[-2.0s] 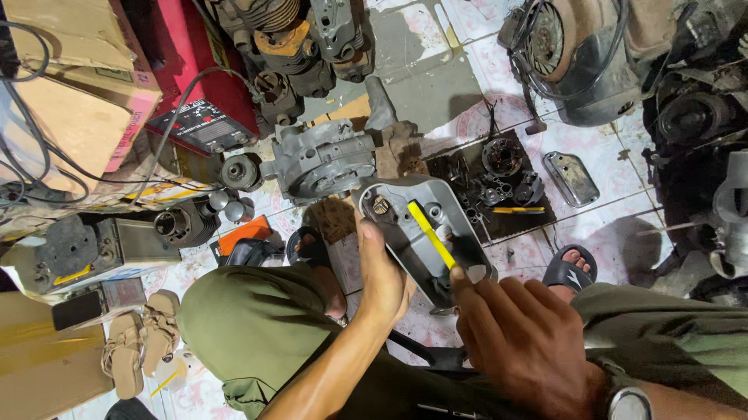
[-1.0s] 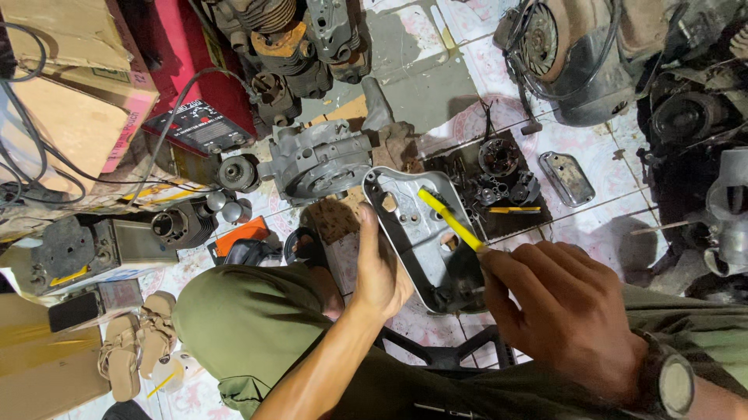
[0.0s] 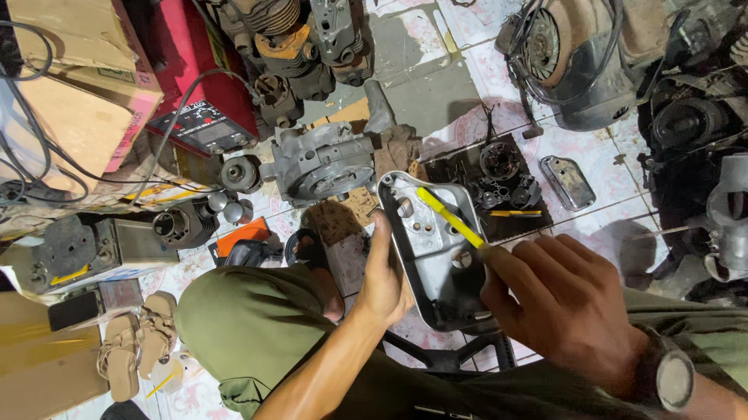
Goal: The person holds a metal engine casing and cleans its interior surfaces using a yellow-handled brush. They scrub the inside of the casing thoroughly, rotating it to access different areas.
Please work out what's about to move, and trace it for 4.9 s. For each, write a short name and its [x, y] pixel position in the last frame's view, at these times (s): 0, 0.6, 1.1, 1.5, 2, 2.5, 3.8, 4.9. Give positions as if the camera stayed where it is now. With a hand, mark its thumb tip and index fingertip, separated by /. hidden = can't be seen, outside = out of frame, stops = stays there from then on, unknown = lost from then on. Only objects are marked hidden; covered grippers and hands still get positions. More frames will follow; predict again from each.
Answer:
grey metal engine casing: [435, 250] [437, 252] [434, 254] [439, 254] [429, 246] [436, 249] [439, 266] [433, 251]
yellow-handled brush: [478, 243] [476, 242] [472, 248] [473, 243] [476, 247] [476, 251] [505, 279] [484, 275]
left hand: [379, 222]/[442, 211] [382, 224]/[450, 214] [379, 226]/[450, 213] [385, 226]/[445, 212] [373, 222]/[427, 204] [380, 224]/[432, 207] [390, 240]/[451, 240] [393, 230]/[415, 218]
right hand: [490, 269]/[485, 265] [488, 270]/[481, 261] [476, 288]/[483, 271] [487, 278]/[481, 265] [487, 279]/[483, 266] [485, 282]/[481, 274] [478, 270]/[474, 262] [458, 276]/[477, 270]

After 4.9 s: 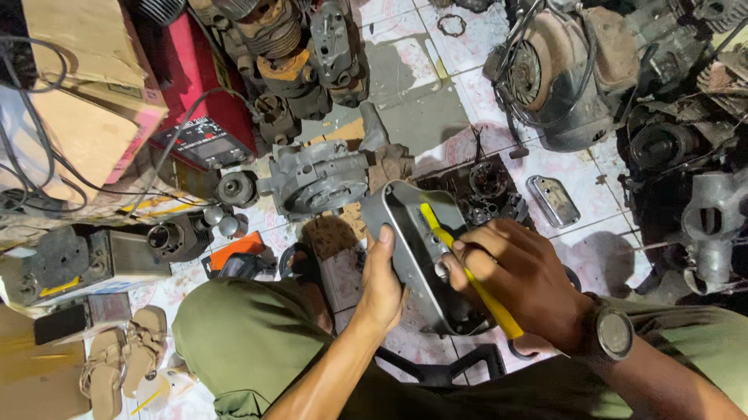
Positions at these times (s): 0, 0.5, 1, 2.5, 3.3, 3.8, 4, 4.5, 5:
grey metal engine casing: [423, 257] [410, 256] [386, 247] [416, 254] [424, 249] [434, 253] [432, 254] [434, 258] [423, 252]
yellow-handled brush: [469, 273] [451, 269] [434, 263] [471, 254] [476, 254] [520, 258] [512, 261] [494, 250] [522, 269]
left hand: [385, 236]/[406, 226] [351, 234]/[408, 216] [328, 238]/[375, 203] [365, 218]/[401, 212] [381, 217]/[408, 208] [373, 223]/[423, 205] [373, 227]/[424, 213] [379, 232]/[428, 225] [361, 232]/[396, 205]
right hand: [445, 275]/[462, 269] [418, 264]/[452, 265] [405, 254]/[451, 273] [454, 248]/[462, 253] [457, 247]/[465, 247] [499, 271]/[492, 247] [491, 276]/[494, 249] [472, 256]/[472, 244] [486, 280]/[508, 257]

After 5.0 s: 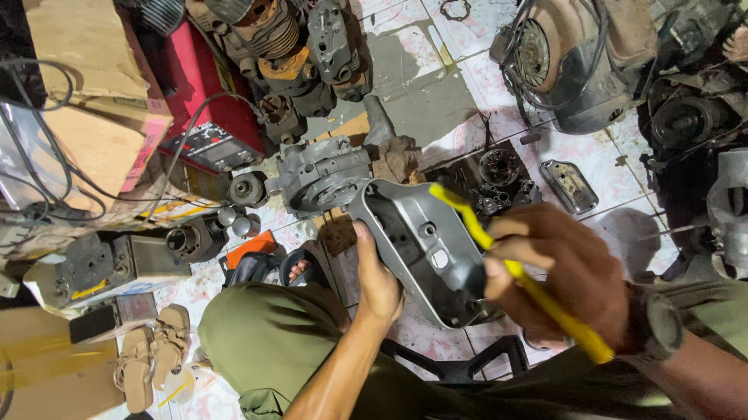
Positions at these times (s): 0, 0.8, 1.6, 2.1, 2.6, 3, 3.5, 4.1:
grey metal engine casing: [423, 251] [418, 257] [416, 261] [414, 263] [415, 266] [409, 257] stops
yellow-handled brush: [514, 270] [460, 279] [465, 290] [462, 288] [461, 291] [482, 285] [460, 285] [488, 282]
left hand: [359, 233]/[395, 204] [361, 243]/[407, 224] [375, 251]/[387, 214] [371, 254]/[389, 216] [377, 257]/[390, 223] [359, 251]/[382, 211] [365, 247]/[379, 214] [347, 249]/[376, 214]
right hand: [477, 282]/[499, 257] [444, 269]/[468, 276] [449, 275]/[466, 288] [449, 265]/[459, 284] [445, 273]/[454, 286] [503, 301]/[476, 274] [443, 270]/[456, 278] [536, 304]/[467, 278]

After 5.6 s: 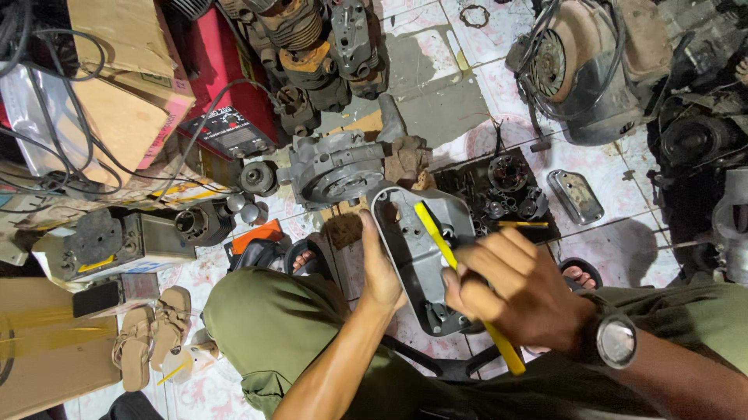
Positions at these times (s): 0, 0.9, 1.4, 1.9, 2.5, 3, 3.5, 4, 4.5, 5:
yellow-handled brush: [463, 283] [465, 300] [449, 306] [441, 303] [446, 302] [463, 308] [471, 311] [466, 311] [466, 305] [472, 292]
left hand: [363, 220]/[432, 208] [357, 218]/[436, 199] [368, 215]/[437, 206] [377, 222]/[421, 206] [370, 223]/[425, 204] [363, 216]/[417, 196] [370, 221]/[451, 206] [381, 223]/[446, 208] [383, 218]/[441, 217] [380, 219]/[442, 224]
right hand: [444, 277]/[470, 292] [444, 298]/[468, 309] [423, 301]/[454, 310] [410, 295]/[454, 309] [414, 285]/[453, 302] [428, 291]/[471, 305] [447, 303]/[483, 324] [439, 296]/[470, 311] [438, 289]/[470, 306] [445, 278]/[471, 290]

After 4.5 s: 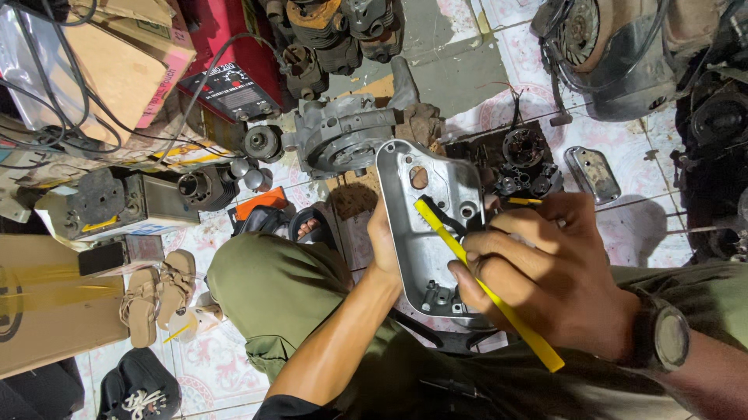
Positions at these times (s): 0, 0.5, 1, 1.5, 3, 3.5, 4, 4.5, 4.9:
grey metal engine casing: [434, 230] [440, 227] [450, 234] [460, 242] [458, 245] stops
yellow-handled brush: [483, 281] [491, 268] [494, 255] [477, 250] [479, 260] [485, 254] [482, 259] [483, 263] [485, 254]
left hand: [394, 185]/[457, 187] [390, 186]/[457, 195] [394, 189]/[463, 203] [406, 190]/[452, 216] [402, 197]/[457, 220] [404, 196]/[467, 191] [401, 197]/[460, 197] [405, 196]/[465, 214] [403, 196]/[467, 217]
right hand: [454, 263]/[487, 283] [462, 252]/[490, 266] [465, 235]/[498, 257] [451, 245]/[470, 242] [450, 259]/[478, 262] [460, 251]/[484, 251] [454, 257]/[484, 265] [460, 251]/[489, 270] [460, 250]/[484, 261]

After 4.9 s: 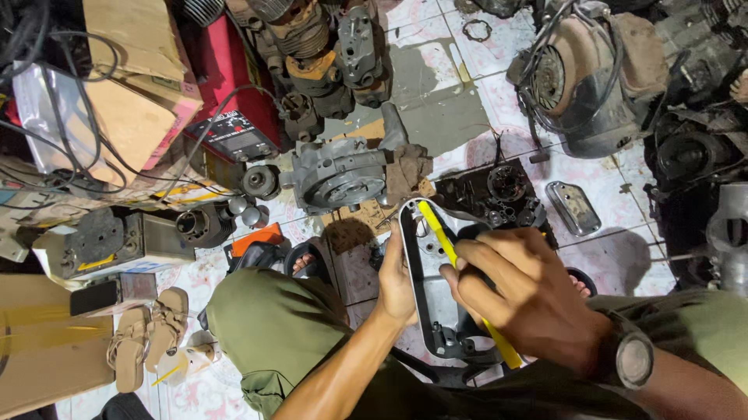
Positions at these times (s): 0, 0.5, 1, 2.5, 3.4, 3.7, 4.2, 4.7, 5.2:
grey metal engine casing: [450, 278] [458, 283] [459, 282] [439, 267] [430, 267] [425, 271] [417, 274] [422, 259] [419, 255]
yellow-handled brush: [467, 281] [477, 288] [475, 280] [486, 315] [485, 324] [532, 341] [506, 346] [459, 332] [464, 330]
left hand: [394, 230]/[454, 249] [403, 233]/[454, 251] [404, 232]/[461, 248] [380, 225]/[440, 219] [372, 232]/[417, 213] [358, 238]/[407, 220] [360, 244]/[437, 216] [364, 232]/[401, 229] [380, 243]/[425, 225]
right hand: [445, 278]/[467, 288] [455, 272]/[486, 294] [455, 273]/[477, 280] [459, 298]/[494, 315] [455, 313]/[483, 322] [485, 333]/[502, 331] [474, 327]/[497, 337] [434, 315]/[465, 332] [437, 307]/[465, 328]

